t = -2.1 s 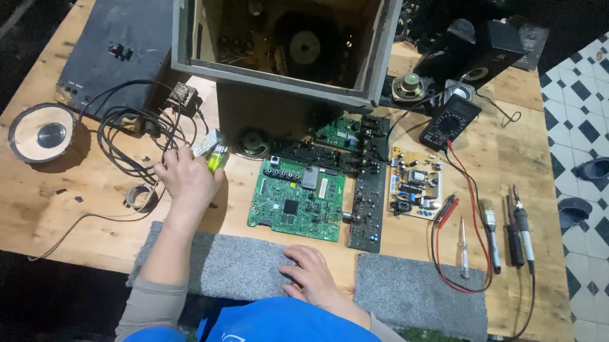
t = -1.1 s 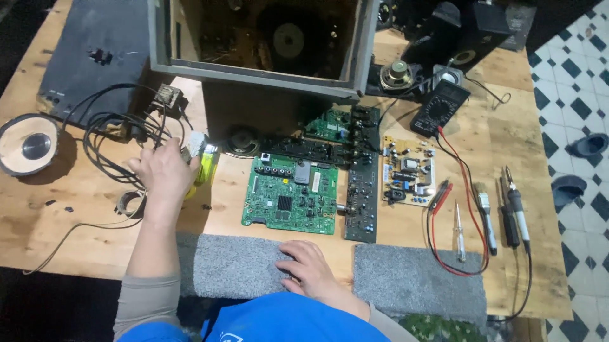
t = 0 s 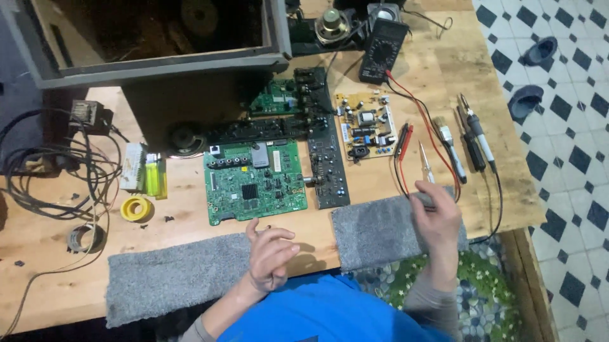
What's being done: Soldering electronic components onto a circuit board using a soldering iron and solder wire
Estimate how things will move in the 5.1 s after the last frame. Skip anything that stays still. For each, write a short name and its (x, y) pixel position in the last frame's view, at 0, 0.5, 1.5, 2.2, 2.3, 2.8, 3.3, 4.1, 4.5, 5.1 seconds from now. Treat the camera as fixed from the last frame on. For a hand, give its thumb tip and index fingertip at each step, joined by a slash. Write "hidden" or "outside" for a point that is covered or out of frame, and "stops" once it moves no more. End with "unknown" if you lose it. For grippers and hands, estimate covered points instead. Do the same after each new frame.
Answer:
soldering iron with pale grey handle: (478, 133) (478, 133) (480, 134) (490, 170) (449, 215) (373, 250) (365, 259) (354, 260) (339, 242) (312, 234)
left hand: (284, 274)/(299, 252) (262, 236)/(259, 239) (258, 227)/(269, 226) (275, 239)/(285, 228) (294, 245)/(292, 231) (355, 281)/(357, 242) (356, 265)/(366, 247) (338, 268)/(348, 252) (331, 253)/(338, 236) (313, 244)/(307, 221)
right hand: (414, 195)/(417, 184) (455, 204)/(461, 188) (490, 167)/(491, 164) (544, 200)/(542, 192) (500, 223)/(496, 216) (432, 252)/(422, 242) (450, 263)/(444, 246) (558, 207)/(560, 222) (503, 243)/(522, 230) (327, 253)/(318, 224)

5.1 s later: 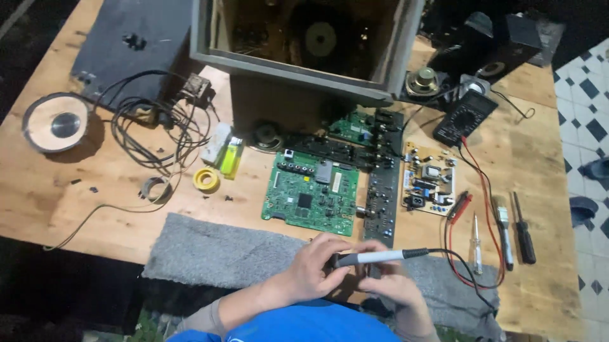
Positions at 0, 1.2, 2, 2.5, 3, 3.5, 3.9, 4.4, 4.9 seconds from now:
soldering iron with pale grey handle: (362, 257) (402, 217) (420, 195) (368, 179) (365, 182) (372, 177) (373, 177) (373, 174) (398, 168)
yellow solder wire spool: (207, 180) (204, 177) (331, 160) (338, 181) (321, 175) (314, 169) (309, 164) (307, 162) (292, 148)
left hand: (346, 269)/(350, 245) (216, 185)/(205, 162) (339, 170)/(338, 132) (345, 191)/(344, 165) (323, 170)/(323, 159) (316, 162)/(319, 155) (310, 157)/(315, 151) (309, 154)/(314, 148) (290, 141)/(294, 136)
right hand: (356, 283)/(354, 253) (391, 205)/(384, 200) (410, 174)/(398, 167) (346, 167)/(346, 170) (346, 165)/(346, 175) (356, 162)/(357, 174) (358, 161)/(359, 174) (358, 159)/(359, 172) (404, 149)/(387, 160)

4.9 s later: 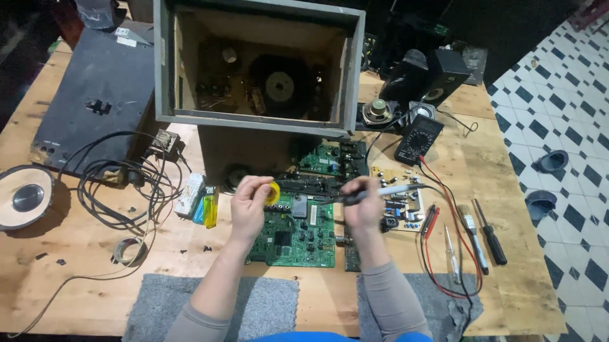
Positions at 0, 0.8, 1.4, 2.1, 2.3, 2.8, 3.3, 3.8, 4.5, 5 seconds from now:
soldering iron with pale grey handle: (371, 193) (372, 189) (363, 164) (356, 170) (351, 172) (344, 173) (343, 173) (343, 174) (343, 174) (348, 173)
yellow solder wire spool: (269, 193) (274, 176) (277, 164) (265, 164) (269, 164) stops
left hand: (267, 185)/(270, 179) (279, 175)/(279, 165) (280, 164)/(279, 157) (275, 163)/(272, 155) (275, 164)/(273, 158) (275, 166)/(274, 160) (274, 166)/(275, 165) (277, 165)/(277, 159) (276, 164)/(277, 158) (272, 162)/(273, 159)
right hand: (374, 175)/(360, 187) (346, 180)/(354, 175) (341, 161)/(346, 154) (339, 163)/(344, 153) (334, 166)/(336, 157) (328, 170)/(331, 159) (327, 170)/(331, 157) (326, 172)/(329, 158) (327, 171)/(331, 157) (333, 168)/(334, 159)

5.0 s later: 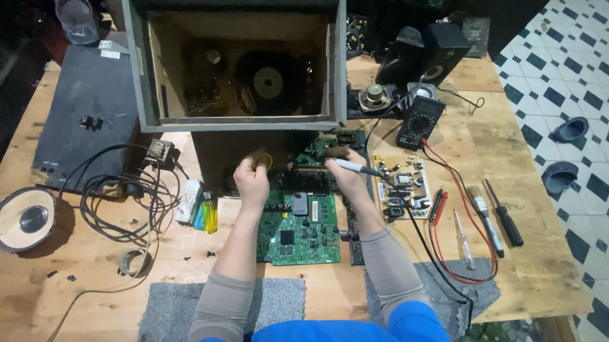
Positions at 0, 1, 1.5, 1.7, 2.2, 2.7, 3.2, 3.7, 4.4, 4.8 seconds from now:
yellow solder wire spool: (263, 162) (258, 164) (256, 164) (256, 165) (260, 165) (263, 165) (274, 167) (277, 168) (278, 174) (280, 174)
left hand: (264, 159)/(265, 155) (258, 161)/(262, 155) (256, 162)/(260, 155) (256, 162)/(260, 155) (258, 163)/(262, 158) (263, 164)/(268, 157) (273, 166)/(278, 159) (276, 166)/(281, 159) (277, 171)/(285, 165) (278, 172)/(286, 166)
right hand: (326, 159)/(327, 150) (325, 162)/(324, 156) (325, 162)/(324, 156) (324, 163)/(323, 157) (325, 163)/(323, 157) (326, 165)/(325, 161) (332, 164)/(331, 161) (331, 165)/(330, 162) (330, 168)/(331, 167) (331, 169)/(331, 167)

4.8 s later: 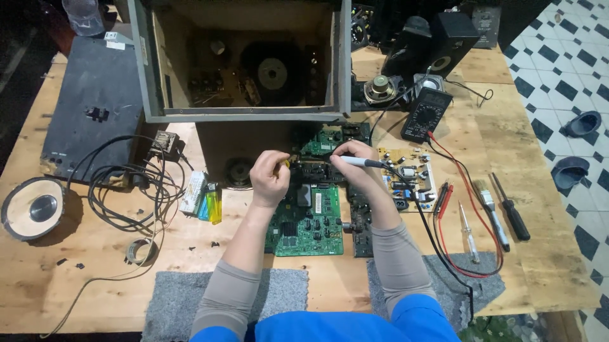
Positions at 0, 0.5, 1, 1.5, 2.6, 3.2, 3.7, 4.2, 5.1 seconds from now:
soldering iron with pale grey handle: (346, 160) (348, 160) (350, 159) (353, 158) (355, 157) (361, 154) (396, 146) (381, 144) (367, 148)
yellow solder wire spool: (282, 165) (287, 167) (289, 167) (291, 167) (298, 168) (297, 165) (298, 164) (297, 164) (297, 148)
left hand: (280, 163)/(288, 157) (287, 164)/(294, 158) (289, 164)/(296, 158) (292, 165)/(300, 159) (298, 166)/(305, 159) (296, 162)/(303, 155) (303, 163)/(308, 153) (300, 162)/(305, 153) (304, 145)/(305, 140)
right hand: (333, 160)/(333, 158) (336, 158)/(335, 158) (337, 159)/(336, 159) (340, 158)/(340, 157) (343, 157)/(343, 156) (347, 158)/(350, 153) (372, 137)/(380, 134) (367, 129)/(364, 136) (342, 142)/(346, 136)

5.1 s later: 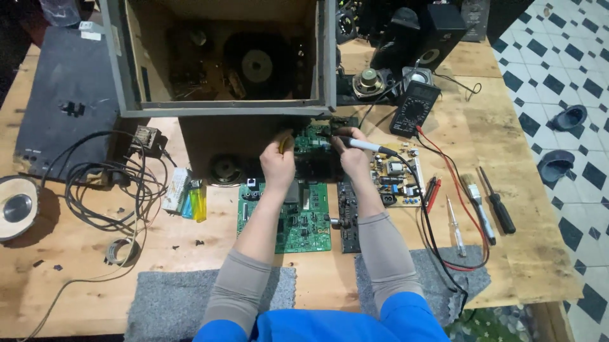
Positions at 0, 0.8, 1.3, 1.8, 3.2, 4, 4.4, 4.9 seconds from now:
left hand: (291, 141)/(293, 136) (296, 146)/(297, 143) (297, 146)/(297, 142) (300, 146)/(302, 145) (297, 143)/(299, 140) (298, 144)/(299, 138) (300, 144)/(302, 142) (300, 144)/(302, 147)

